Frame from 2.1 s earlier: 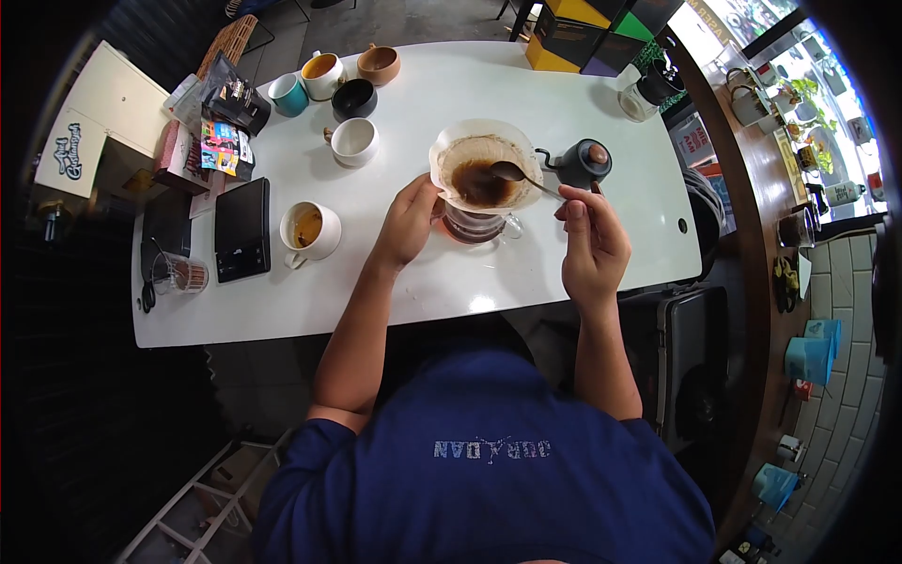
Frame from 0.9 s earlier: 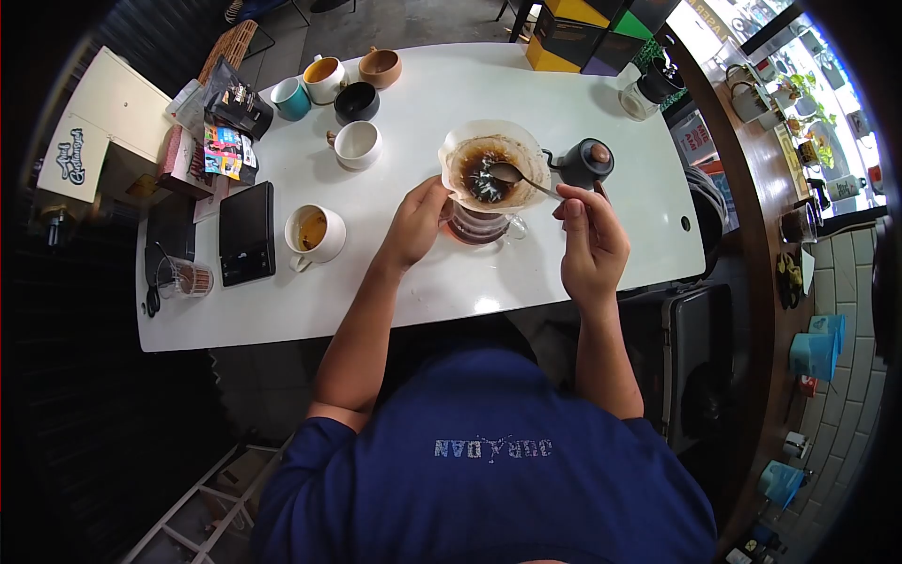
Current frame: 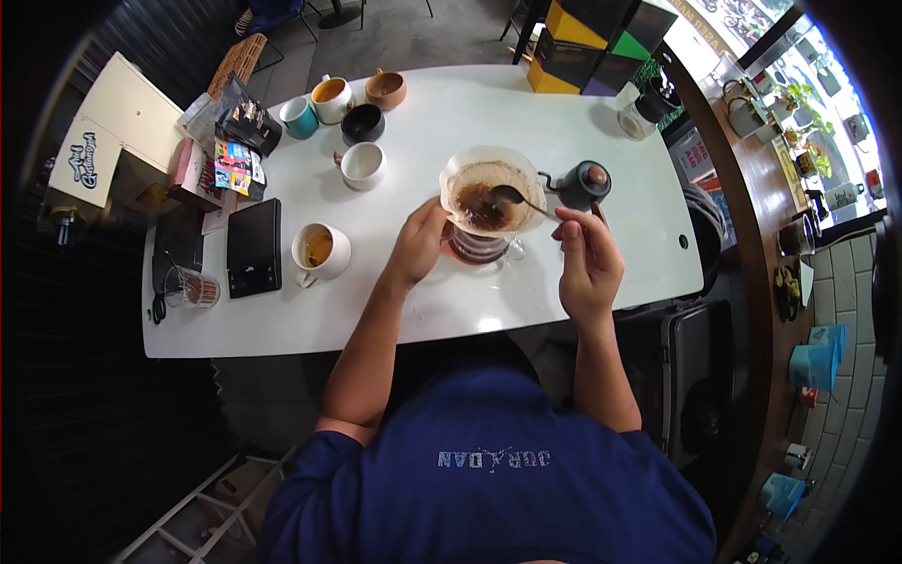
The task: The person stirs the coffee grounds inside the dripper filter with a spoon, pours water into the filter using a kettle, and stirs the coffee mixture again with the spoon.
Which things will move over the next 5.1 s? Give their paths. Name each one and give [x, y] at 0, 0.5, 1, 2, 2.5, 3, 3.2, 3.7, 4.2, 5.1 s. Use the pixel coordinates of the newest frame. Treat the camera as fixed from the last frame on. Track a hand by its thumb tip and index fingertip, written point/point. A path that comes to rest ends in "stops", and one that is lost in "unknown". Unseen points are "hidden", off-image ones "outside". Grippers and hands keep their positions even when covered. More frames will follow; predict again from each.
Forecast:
metal spoon: [528, 203] [521, 200] [522, 212] [517, 206] [513, 212] [515, 207] [518, 209] [502, 218] [512, 208] [513, 205]
left hand: [444, 198]/[470, 203] [441, 206]/[464, 210] [438, 201]/[457, 222] [443, 210]/[456, 225] [444, 211]/[459, 225] [446, 211]/[465, 221] [447, 211]/[464, 222] [446, 210]/[461, 225] [447, 210]/[466, 220] [445, 211]/[468, 215]
right hand: [568, 225]/[560, 212] [562, 220]/[555, 209] [552, 217]/[545, 205] [550, 216]/[541, 210] [545, 217]/[537, 211] [546, 218]/[538, 209] [550, 218]/[542, 209] [538, 228]/[530, 221] [550, 217]/[543, 211] [549, 212]/[542, 205]

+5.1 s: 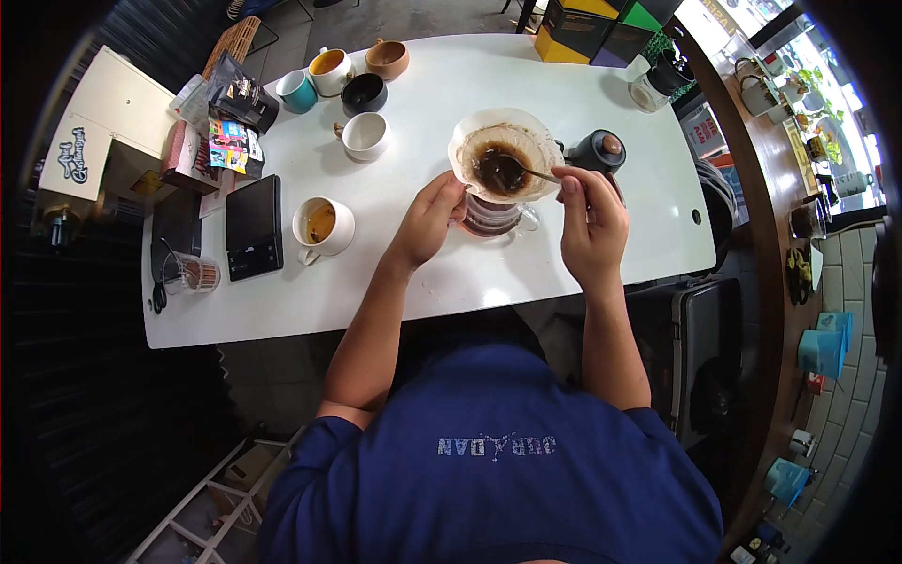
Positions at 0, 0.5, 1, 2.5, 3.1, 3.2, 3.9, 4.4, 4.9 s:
metal spoon: [530, 172] [532, 173] [529, 181] [538, 166] [552, 163] [556, 161] [531, 168] [535, 175] [552, 154]
right hand: [569, 179]/[561, 172] [572, 181]/[561, 174] [565, 184]/[555, 178] [574, 182]/[566, 173] [584, 173]/[577, 164] [581, 176]/[575, 165] [569, 184]/[563, 173] [582, 184]/[574, 175] [586, 179]/[580, 168]

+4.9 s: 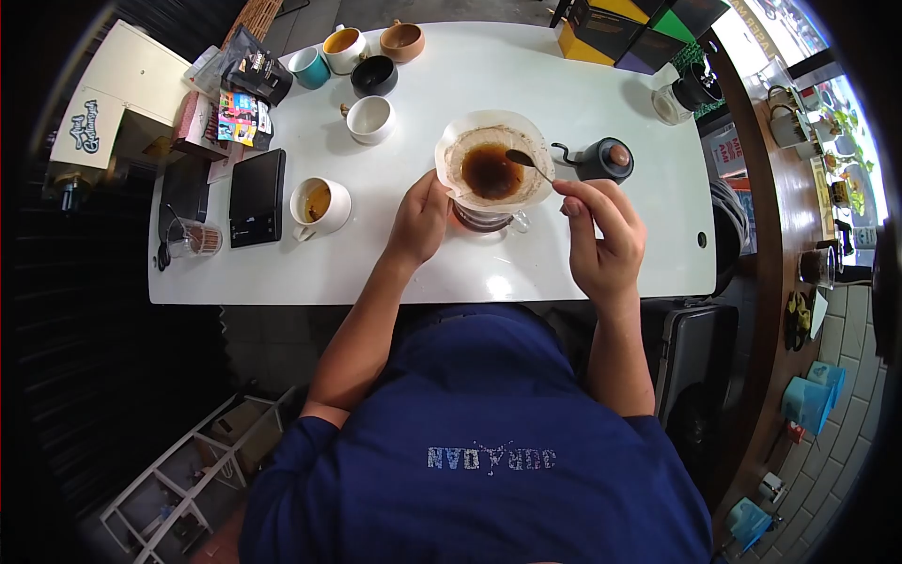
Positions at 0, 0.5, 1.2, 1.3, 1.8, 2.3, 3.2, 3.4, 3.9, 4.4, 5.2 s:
metal spoon: [536, 168] [531, 184] [536, 177] [526, 170] [531, 183] [526, 173] [523, 177] [533, 183] [529, 175] [526, 173] [512, 190]
right hand: [568, 198]/[563, 186] [574, 186]/[557, 178] [585, 183]/[568, 173] [580, 185]/[566, 173] [577, 180]/[558, 176] [558, 196]/[552, 185] [558, 194]/[552, 183] [575, 185]/[557, 181] [569, 198]/[557, 184] [558, 195]/[550, 182] [552, 205]/[546, 195]

